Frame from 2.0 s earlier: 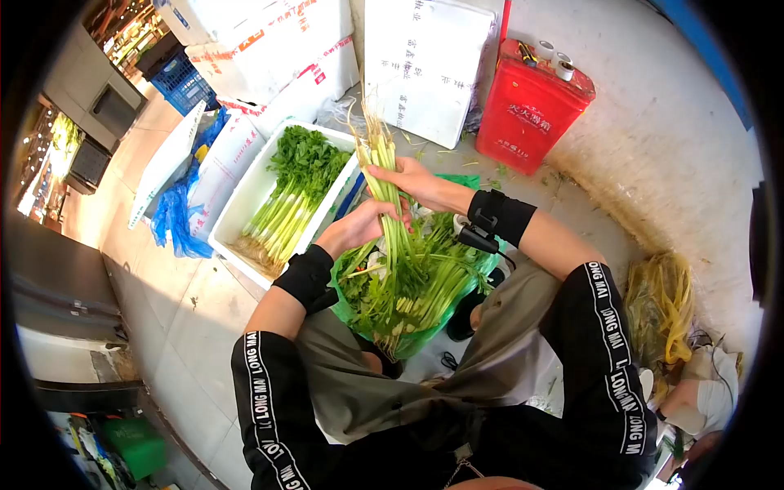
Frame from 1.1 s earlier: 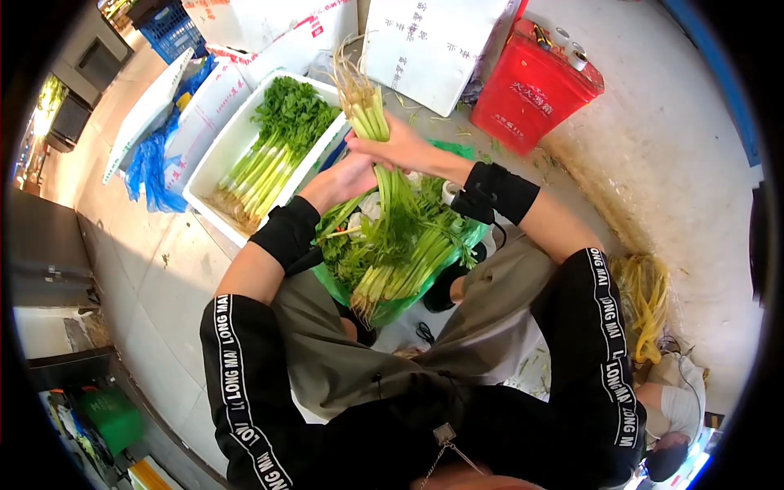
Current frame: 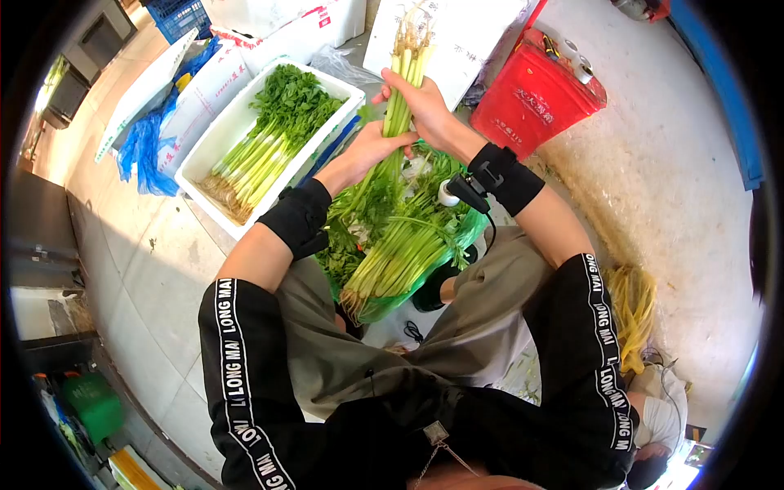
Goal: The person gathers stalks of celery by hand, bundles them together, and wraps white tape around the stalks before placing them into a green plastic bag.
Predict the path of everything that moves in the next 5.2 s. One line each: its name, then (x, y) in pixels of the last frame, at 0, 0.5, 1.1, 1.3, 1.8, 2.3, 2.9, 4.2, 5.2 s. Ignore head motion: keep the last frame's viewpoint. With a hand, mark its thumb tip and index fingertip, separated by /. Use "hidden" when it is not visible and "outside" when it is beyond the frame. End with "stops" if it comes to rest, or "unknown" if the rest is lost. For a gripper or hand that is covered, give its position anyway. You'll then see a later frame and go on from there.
bunch of celery stalks: (391, 147) (372, 146) (371, 155) (366, 146) (353, 121) (324, 126) (378, 147) (335, 143) (376, 164)
roll of white tape: (448, 194) (448, 194) (448, 194) (448, 194) (448, 194) (448, 194) (448, 194) (450, 191) (430, 132)
left hand: (417, 135)/(416, 134) (397, 128)/(385, 125) (395, 150)/(378, 145) (391, 139)/(375, 135) (370, 79)/(357, 96) (330, 82)/(324, 100) (403, 138)/(391, 150) (366, 115)/(352, 131) (396, 123)/(392, 150)
right hand: (386, 70)/(388, 84) (400, 95)/(413, 99) (395, 113)/(394, 85) (423, 87)/(429, 66) (390, 103)/(387, 95) (384, 118)/(379, 103) (380, 90)/(381, 88) (459, 197)/(454, 185) (423, 127)/(428, 118)

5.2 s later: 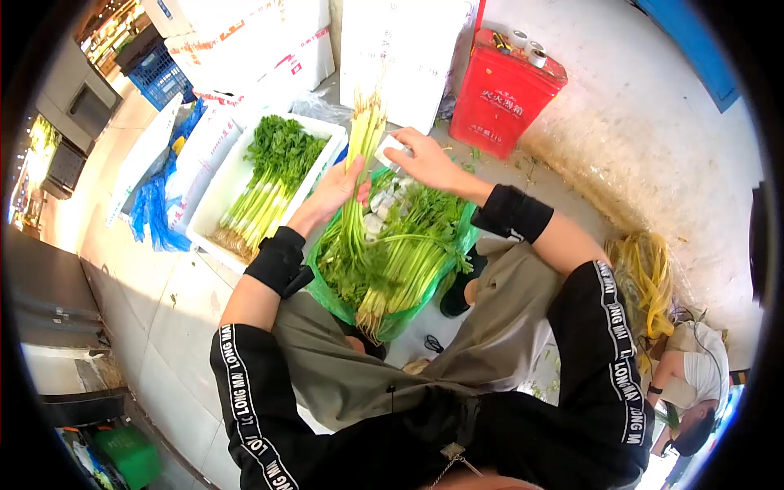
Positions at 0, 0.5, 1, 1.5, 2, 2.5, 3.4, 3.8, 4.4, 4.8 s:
bunch of celery stalks: (354, 190) (363, 187) (359, 192) (351, 189) (353, 190) (358, 189) (364, 190) (367, 193) stops
roll of white tape: (391, 152) (416, 155) (406, 162) (404, 162) (426, 209) stops
left hand: (363, 151)/(366, 175) (379, 159)/(383, 176) (376, 163)/(372, 185) (371, 156)/(367, 178) (373, 165)/(366, 181) (378, 164)/(371, 180) (384, 173)/(377, 186) (390, 178)/(381, 190) (390, 182)/(383, 190) (392, 182)/(387, 188)
right hand: (387, 150)/(392, 140) (407, 147)/(410, 146) (396, 161)/(394, 110) (394, 161)/(396, 130) (433, 223)/(422, 201) (374, 153)/(375, 142) (393, 121)/(388, 109) (399, 108)/(404, 99) (392, 116)/(399, 103) (392, 118)/(399, 106)

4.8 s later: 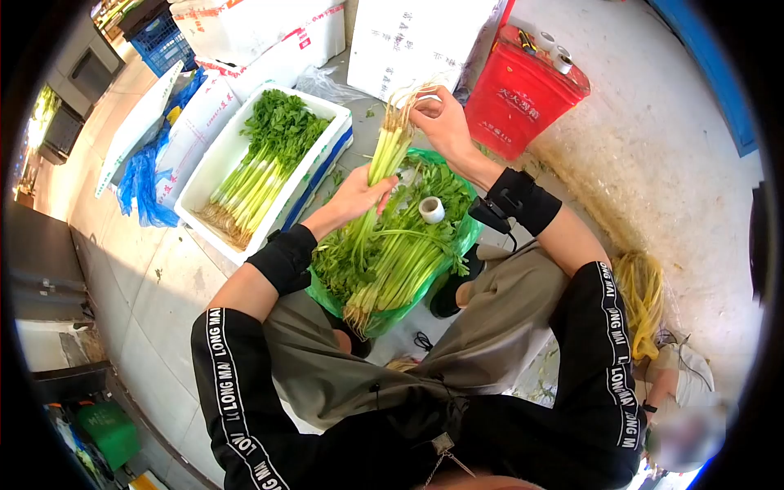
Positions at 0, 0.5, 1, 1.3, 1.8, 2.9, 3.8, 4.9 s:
bunch of celery stalks: (374, 190) (369, 183) (370, 184) (370, 186) (370, 185) (380, 186) (382, 173) (337, 172)
left hand: (397, 177)/(391, 183) (392, 160)/(387, 167) (395, 162)/(388, 174) (395, 165)/(386, 179) (391, 162)/(395, 174) (406, 173)/(395, 190) (408, 158)/(402, 161) (363, 145)/(358, 145)
right hand: (406, 107)/(415, 95) (397, 121)/(398, 104) (403, 103)/(403, 103) (405, 102)/(412, 98) (401, 110)/(402, 117) (381, 129)/(390, 116) (390, 113)/(402, 106) (441, 222)/(430, 205)

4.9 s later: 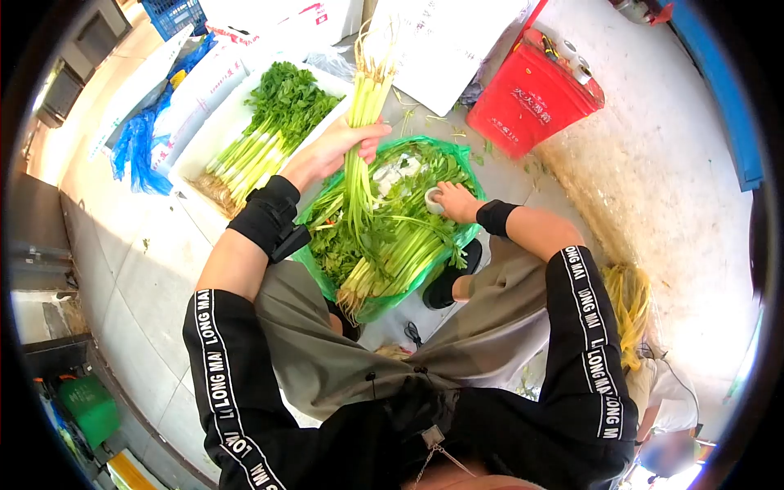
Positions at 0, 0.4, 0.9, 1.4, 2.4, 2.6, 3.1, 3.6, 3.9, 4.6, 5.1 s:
bunch of celery stalks: (356, 149) (355, 151) (364, 150) (359, 146) (383, 165) (382, 166) (379, 166) (384, 169) (374, 168) stops
roll of white tape: (436, 200) (417, 148) (427, 143) (436, 156) (439, 151) (440, 155) (437, 156) (440, 158) (452, 152) (467, 129) (466, 143)
left hand: (388, 124)/(382, 124) (389, 128)/(388, 122) (399, 128)/(397, 134) (390, 121)/(386, 124) (417, 154)/(418, 143) (417, 158)/(421, 148) (414, 153)/(418, 146) (416, 160)/(419, 155) (407, 149)/(419, 146) (412, 160)/(424, 158) (409, 151)/(420, 141)
right hand: (445, 213)/(436, 195) (424, 151)/(425, 140) (433, 143)/(434, 138) (422, 137)/(422, 138) (421, 139)/(419, 131) (422, 146)/(417, 132) (422, 149)/(415, 138) (419, 152)/(413, 132) (427, 145)/(419, 121) (446, 125)/(444, 95) (449, 128)/(441, 117)

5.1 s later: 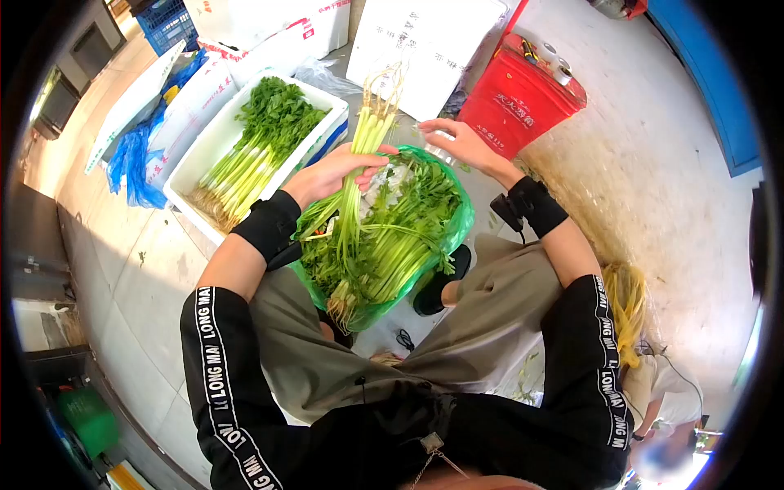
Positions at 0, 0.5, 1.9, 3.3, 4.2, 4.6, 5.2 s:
bunch of celery stalks: (355, 175) (361, 176) (359, 170) (353, 200) (350, 180) (352, 206) (348, 189)
roll of white tape: (440, 147) (419, 160) (401, 156) (407, 157) (386, 153) (390, 170) (385, 159)
left hand: (387, 158)/(398, 149) (395, 164)/(397, 155) (387, 159)/(389, 154) (393, 213)/(396, 196) (367, 174)/(364, 166) (380, 204)/(386, 194) (374, 204)/(368, 196)
right hand: (427, 135)/(420, 125) (400, 155)/(391, 134) (405, 182)/(401, 170) (417, 174)/(402, 169) (381, 171)/(377, 127) (385, 180)/(370, 168) (390, 190)/(385, 168)

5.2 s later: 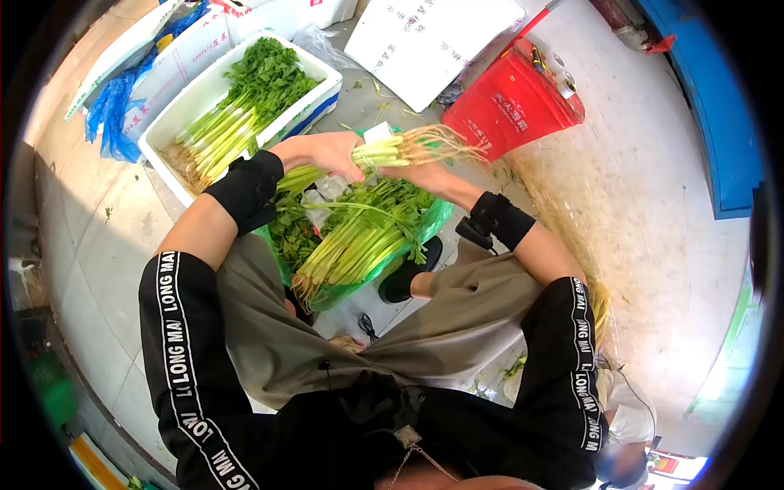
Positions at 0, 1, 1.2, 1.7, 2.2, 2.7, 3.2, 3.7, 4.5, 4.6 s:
bunch of celery stalks: (336, 160) (333, 171) (335, 178) (338, 179) (331, 138) (318, 150) (336, 183) (342, 182) (332, 137) (326, 131)
roll of white tape: (379, 135) (376, 141) (381, 144) (391, 130) (376, 149) (378, 124) (389, 139) (399, 113) (377, 150) (385, 149)
left hand: (360, 180)/(354, 171) (362, 180)/(356, 169) (362, 190)/(356, 181) (359, 200)/(365, 182) (351, 145)/(350, 138) (341, 146)/(334, 138) (352, 191)/(352, 182) (364, 200)/(356, 185) (354, 144)/(347, 135) (346, 138)/(335, 133)
right hand: (379, 167)/(376, 144) (364, 154)/(355, 134) (372, 136)/(359, 141) (406, 114)/(382, 127) (368, 167)/(366, 148) (369, 139)/(367, 112) (395, 103)/(371, 124) (419, 96)/(391, 107) (366, 160)/(371, 151) (369, 156)/(375, 148)

